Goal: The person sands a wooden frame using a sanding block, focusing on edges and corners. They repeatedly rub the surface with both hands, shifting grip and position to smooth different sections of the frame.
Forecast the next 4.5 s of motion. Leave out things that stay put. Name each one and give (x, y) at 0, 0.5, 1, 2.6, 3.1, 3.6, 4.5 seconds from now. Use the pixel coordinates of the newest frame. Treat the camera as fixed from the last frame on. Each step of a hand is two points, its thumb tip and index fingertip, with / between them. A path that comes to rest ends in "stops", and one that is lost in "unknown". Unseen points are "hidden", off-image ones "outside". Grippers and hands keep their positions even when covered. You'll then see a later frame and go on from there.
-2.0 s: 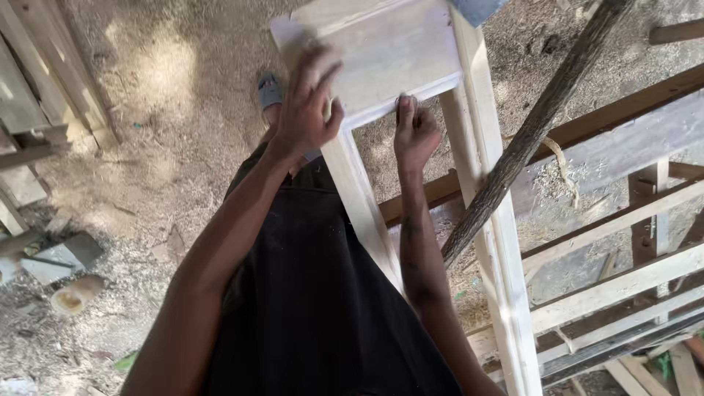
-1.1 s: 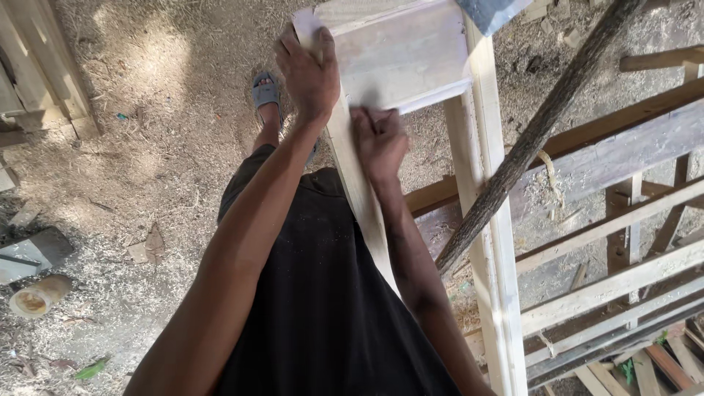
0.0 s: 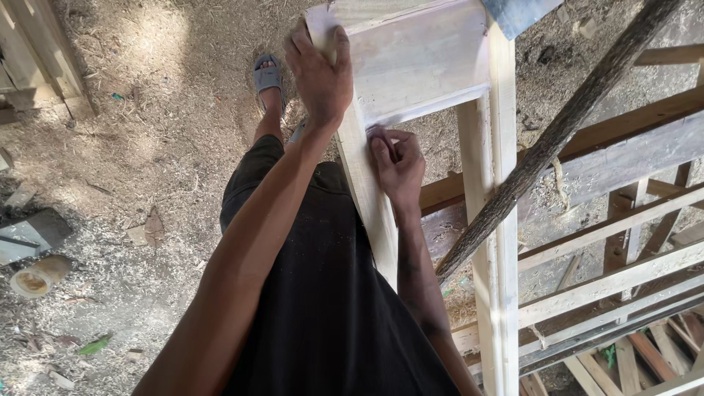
small folded piece of sandpaper: (382, 139) (383, 129) (386, 136) hidden hidden hidden (333, 157)
right hand: (379, 139)/(390, 136) (372, 121)/(381, 133) (374, 122)/(385, 137) unknown

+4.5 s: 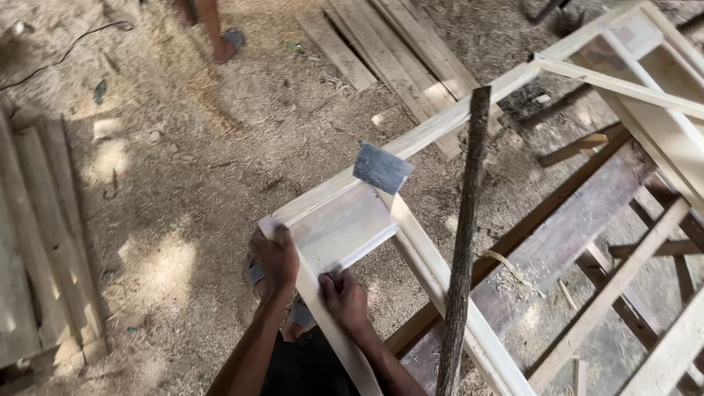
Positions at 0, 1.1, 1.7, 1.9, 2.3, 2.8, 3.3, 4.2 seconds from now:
small folded piece of sandpaper: (334, 278) (332, 272) (327, 266) (336, 280) (332, 261) (336, 265) (332, 260) (345, 253)
left hand: (286, 228)/(262, 232) (283, 218)/(261, 221) (282, 215)/(260, 215) (283, 207)/(258, 205) (289, 201)/(266, 198) (290, 200)/(265, 197) (290, 203)/(265, 200) (292, 208)/(268, 204)
right hand: (325, 280)/(334, 286) (321, 272)/(335, 275) (317, 269)/(332, 273) (321, 273)/(332, 273) (322, 258)/(335, 264) (324, 258)/(336, 266) (321, 258)/(334, 266) (333, 255)/(339, 261)

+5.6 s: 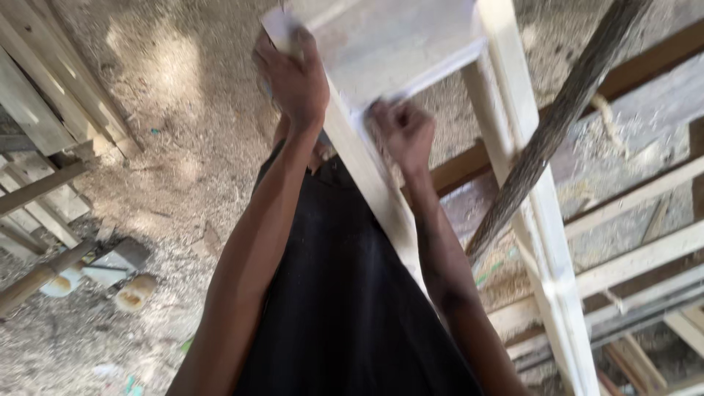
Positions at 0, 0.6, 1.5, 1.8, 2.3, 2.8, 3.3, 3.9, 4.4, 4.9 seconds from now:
small folded piece of sandpaper: (385, 111) (370, 126) (397, 108) (404, 105) (377, 128) (371, 118) (370, 117) (371, 121) (371, 118) (371, 124)
right hand: (372, 109)/(381, 129) (380, 111)/(381, 136) (382, 112)/(387, 134) (382, 107)/(392, 131) (365, 127)/(376, 144) (360, 119)/(374, 137) (360, 116)/(373, 130) (357, 116)/(372, 130) (357, 115)/(369, 129) (358, 121)/(374, 132)

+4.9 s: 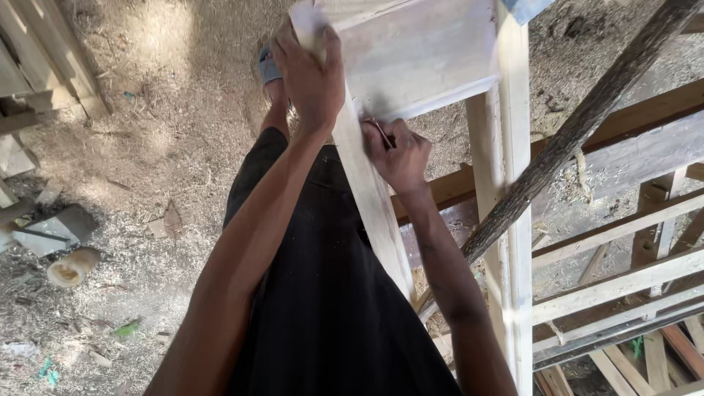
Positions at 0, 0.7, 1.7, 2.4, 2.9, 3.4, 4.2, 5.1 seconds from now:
small folded piece of sandpaper: (381, 132) (394, 148) (379, 135) (363, 131) (387, 135) (390, 120) (378, 134) (373, 127)
left hand: (328, 40)/(284, 23) (323, 30)/(279, 14) (316, 29)/(276, 16) (300, 11)/(256, 2) (324, 37)/(275, 21) (324, 23)/(271, 8) (322, 28)/(275, 10) (328, 26)/(278, 8)
right hand: (368, 128)/(382, 140) (382, 137)/(394, 153) (367, 130)/(381, 151) (372, 125)/(365, 138) (396, 132)/(381, 134) (401, 120)/(384, 122) (389, 129)/(385, 122) (373, 134)/(374, 136)

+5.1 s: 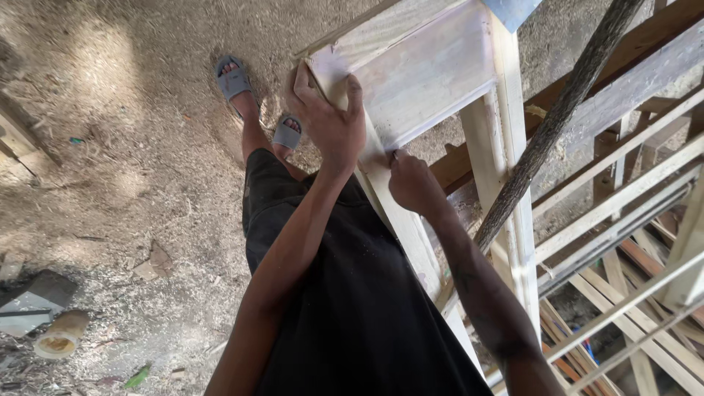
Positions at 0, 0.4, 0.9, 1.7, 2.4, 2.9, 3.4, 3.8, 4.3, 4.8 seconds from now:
small folded piece of sandpaper: (393, 157) (398, 157) (401, 155) (398, 156) (395, 157) (393, 148) (412, 163) (385, 143) (382, 138) (398, 141)
left hand: (354, 78)/(300, 64) (355, 74)/(299, 58) (354, 74)/(301, 60) (356, 78)/(303, 62) (353, 75)/(300, 59) (349, 72)/(296, 56) (344, 73)/(292, 55) (334, 59)/(280, 44) (327, 60)/(277, 48) (326, 56)/(276, 40)
right hand: (396, 165)/(393, 164) (401, 164)/(396, 156) (399, 161)/(393, 156) (394, 172)/(395, 158) (400, 159)/(396, 155) (399, 155)/(395, 154) (428, 180)/(416, 167) (388, 157)/(384, 151) (382, 144)/(381, 146) (438, 146)/(408, 145)

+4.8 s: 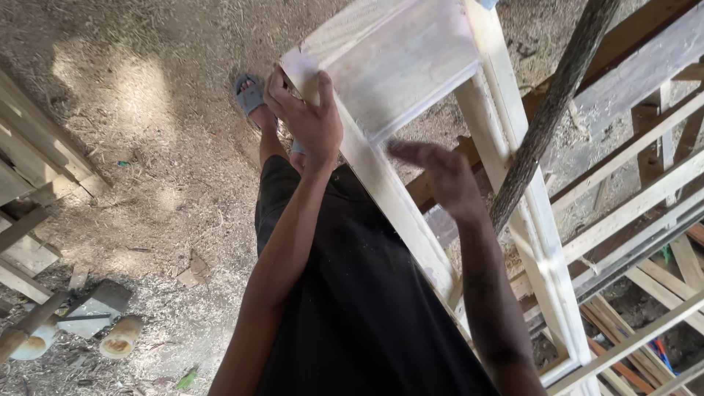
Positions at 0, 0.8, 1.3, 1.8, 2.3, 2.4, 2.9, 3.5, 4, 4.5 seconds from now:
small folded piece of sandpaper: (396, 150) (383, 143) (394, 133) (411, 128) (431, 157) (423, 154) (451, 129) (463, 86) (477, 50) (489, 54)
left hand: (324, 78)/(279, 69) (321, 71)/(272, 59) (328, 90)/(266, 74) (396, 144)/(410, 102) (437, 99)/(460, 66) (438, 91)/(464, 57) (432, 131)/(437, 101) (371, 108)/(367, 84) (371, 102)/(366, 78) (373, 96)/(369, 73)
right hand: (434, 151)/(406, 153) (398, 142)/(382, 144) (387, 131)/(387, 130) (411, 142)/(411, 124) (438, 165)/(432, 148) (430, 162)/(424, 147) (449, 126)/(451, 126) (454, 84)/(471, 77) (460, 71)/(488, 38) (474, 77)/(478, 44)

